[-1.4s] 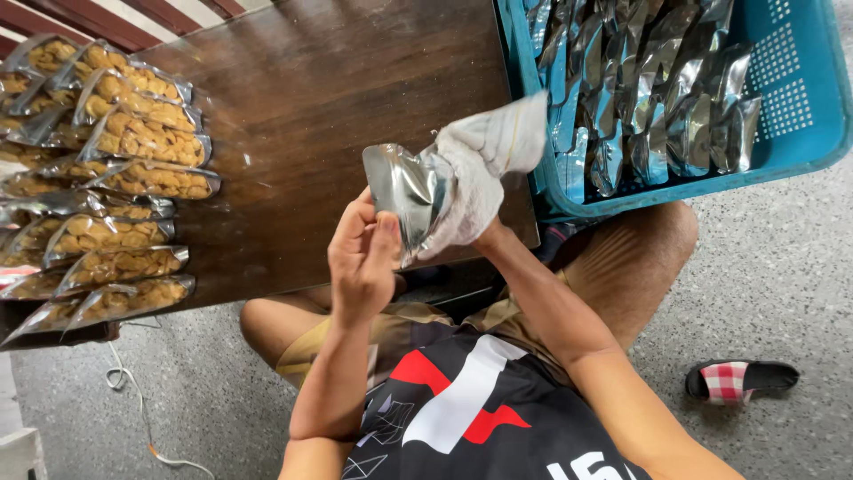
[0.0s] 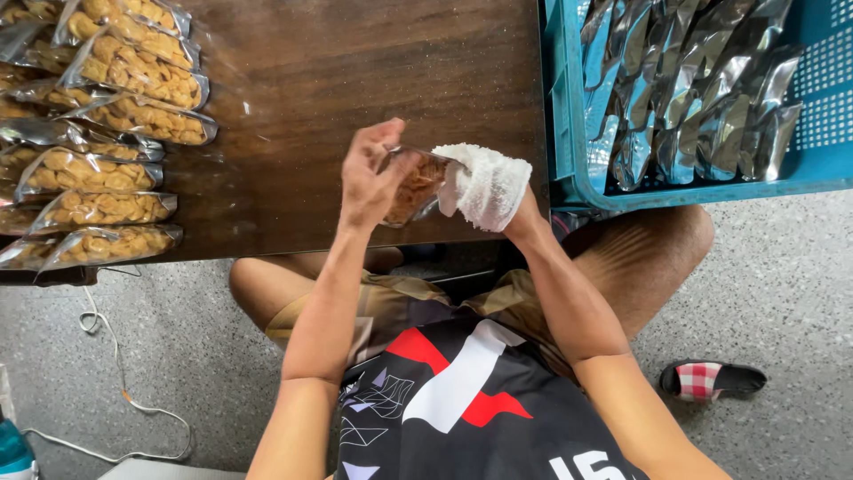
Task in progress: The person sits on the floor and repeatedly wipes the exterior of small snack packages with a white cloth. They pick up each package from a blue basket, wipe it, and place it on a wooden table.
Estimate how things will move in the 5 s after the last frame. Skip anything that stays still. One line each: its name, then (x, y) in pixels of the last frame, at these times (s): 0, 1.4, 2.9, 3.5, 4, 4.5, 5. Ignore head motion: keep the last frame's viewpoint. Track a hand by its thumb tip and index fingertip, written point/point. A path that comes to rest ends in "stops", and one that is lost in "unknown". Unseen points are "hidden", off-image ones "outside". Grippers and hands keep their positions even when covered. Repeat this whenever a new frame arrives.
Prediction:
white cloth: (485, 185) (475, 188) (627, 123) (732, 137) (740, 159) (751, 155) (512, 145)
foil snack pouch: (413, 187) (386, 198) (141, 141) (157, 130) stops
foil snack pouch: hidden hidden hidden hidden hidden outside (466, 136)
left hand: (407, 159)/(393, 134) (443, 173)/(437, 168) (193, 145)/(152, 155) (718, 154)/(735, 119) outside outside (462, 122)/(460, 142)
right hand: (456, 177)/(447, 156) (453, 190)/(454, 176) (615, 111)/(633, 81) (722, 114)/(745, 90) (737, 113)/(759, 93) (743, 106)/(770, 81) (453, 156)/(471, 108)

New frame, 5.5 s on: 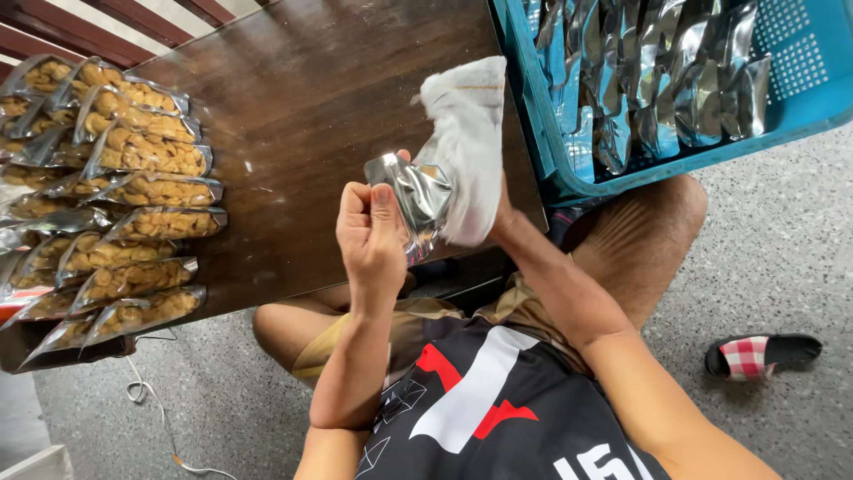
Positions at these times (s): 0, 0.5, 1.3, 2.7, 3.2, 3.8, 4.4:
white cloth: (462, 217) (461, 243) (453, 198) (470, 189) (454, 198) (467, 199) (414, 218)
foil snack pouch: (413, 203) (408, 214) (422, 213) (402, 185) (394, 208) (385, 209) (243, 254)
left hand: (377, 193)/(381, 211) (388, 218)/(384, 166) (422, 228)/(400, 195) (430, 180)/(420, 186) (422, 187)/(413, 193) (418, 203)/(400, 199) (310, 244)/(270, 245)

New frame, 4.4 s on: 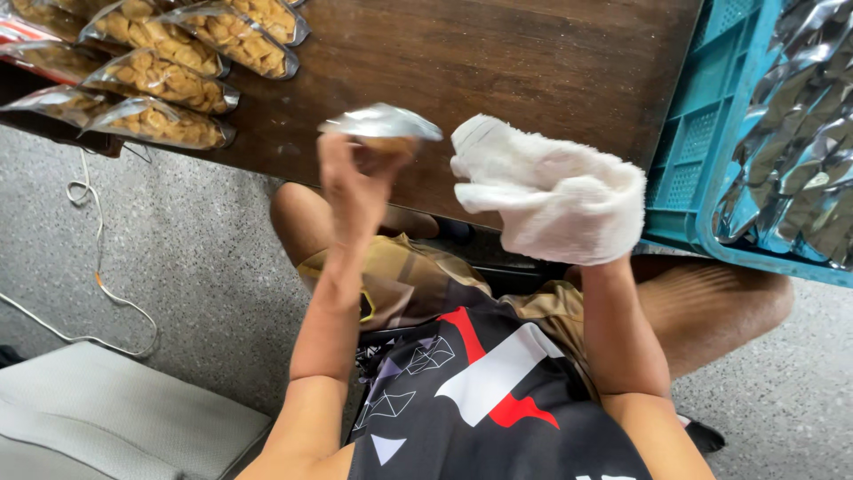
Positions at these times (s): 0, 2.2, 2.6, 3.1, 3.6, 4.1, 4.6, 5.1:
white cloth: (557, 193) outside (695, 205) (586, 167) (588, 183) (538, 234) (593, 174) (598, 192)
foil snack pouch: (380, 136) (256, 91) stops
foil snack pouch: hidden hidden (674, 165) (575, 160) (536, 166) (498, 174) (514, 185) (533, 150)
right hand: (543, 175)/(547, 149) outside (586, 181)/(619, 149) (528, 180)/(555, 144) (535, 200)/(551, 165) (524, 232)/(527, 207) (559, 196)/(563, 169) (581, 186)/(581, 161)

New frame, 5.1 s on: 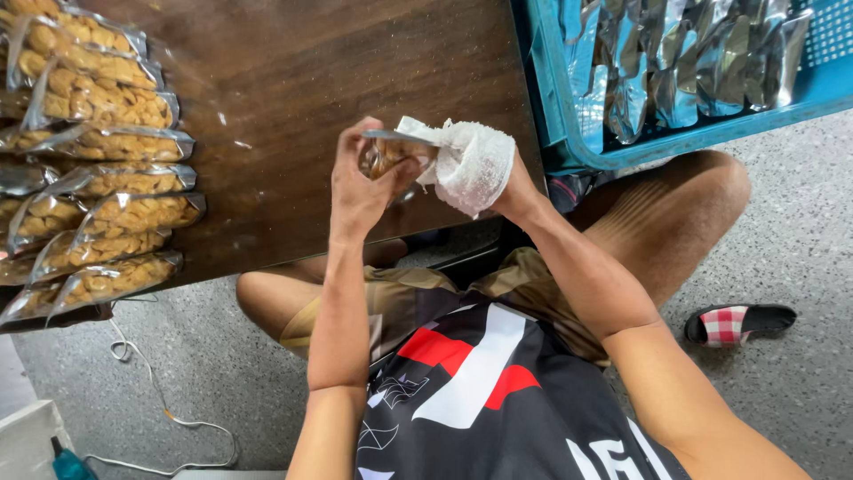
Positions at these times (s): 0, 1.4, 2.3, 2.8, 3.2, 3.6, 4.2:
white cloth: (469, 164) (472, 172) (472, 184) (479, 183) (470, 177) (457, 189) (420, 170)
foil snack pouch: (393, 156) (387, 182) (384, 200) (387, 197) (386, 199) (370, 214) (175, 249)
left hand: (409, 168)/(379, 138) (427, 157)/(427, 157) (431, 168)/(420, 169) (432, 170)/(422, 167) (430, 171)/(426, 168) (403, 180)/(400, 174) (150, 276)/(151, 264)
right hand: (448, 167)/(442, 144) (444, 189)/(442, 152) (449, 200)/(443, 172) (461, 204)/(458, 167) (456, 199)/(450, 165) (436, 206)/(432, 173) (405, 141)/(404, 121)

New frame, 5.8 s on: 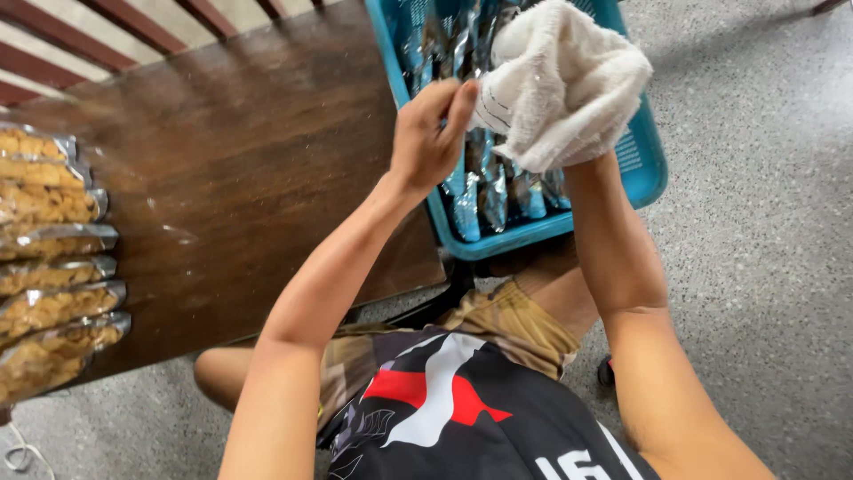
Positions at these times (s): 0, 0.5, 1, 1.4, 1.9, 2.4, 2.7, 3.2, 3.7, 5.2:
white cloth: (562, 87) (680, 14) (618, 22) (459, 79) (366, 215) (382, 202) (379, 226) (388, 199) (372, 206) (382, 227)
foil snack pouch: hidden hidden outside (399, 115) (312, 223) (328, 237) (322, 243) (322, 245) stops
right hand: (568, 18)/(545, 14) outside outside (393, 168)/(383, 143) (338, 230)/(329, 215) (348, 236)/(339, 222) (350, 248)/(339, 233) (359, 226)/(349, 212) (354, 237)/(344, 220) (361, 242)/(351, 218)

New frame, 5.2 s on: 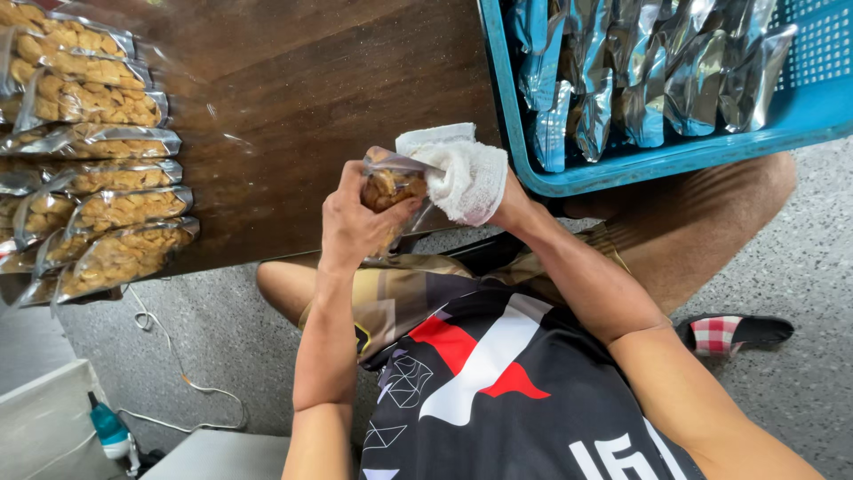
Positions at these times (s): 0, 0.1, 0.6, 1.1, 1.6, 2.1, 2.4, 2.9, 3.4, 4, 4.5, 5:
white cloth: (460, 173) (461, 170) (443, 175) (447, 180) (449, 184) (450, 183) (450, 185) (442, 181) (451, 182) (472, 157) (513, 190) (602, 171)
foil snack pouch: (395, 191) (396, 183) (398, 191) (381, 187) (381, 188) (370, 203) (368, 211) (359, 216) (373, 199) (166, 98) (125, 63) (87, 45)
left hand: (414, 201)/(377, 175) (403, 192)/(385, 161) (388, 166)/(390, 165) (383, 175)/(385, 180) (402, 166)/(389, 178) (417, 180)/(396, 182) (415, 186)/(405, 189) (402, 192)/(403, 178) (408, 221)/(342, 177) (191, 87)/(131, 103) (109, 40)/(73, 61) (223, 5)/(226, 19)
right hand: (434, 188)/(425, 158) (434, 184)/(426, 156) (417, 200)/(413, 169) (411, 200)/(406, 164) (415, 205)/(405, 170) (424, 212)/(420, 177) (428, 210)/(422, 183) (419, 200)/(416, 177) (433, 190)/(428, 174) (452, 156)/(452, 130) (486, 154)/(497, 129) (582, 130)/(613, 98)

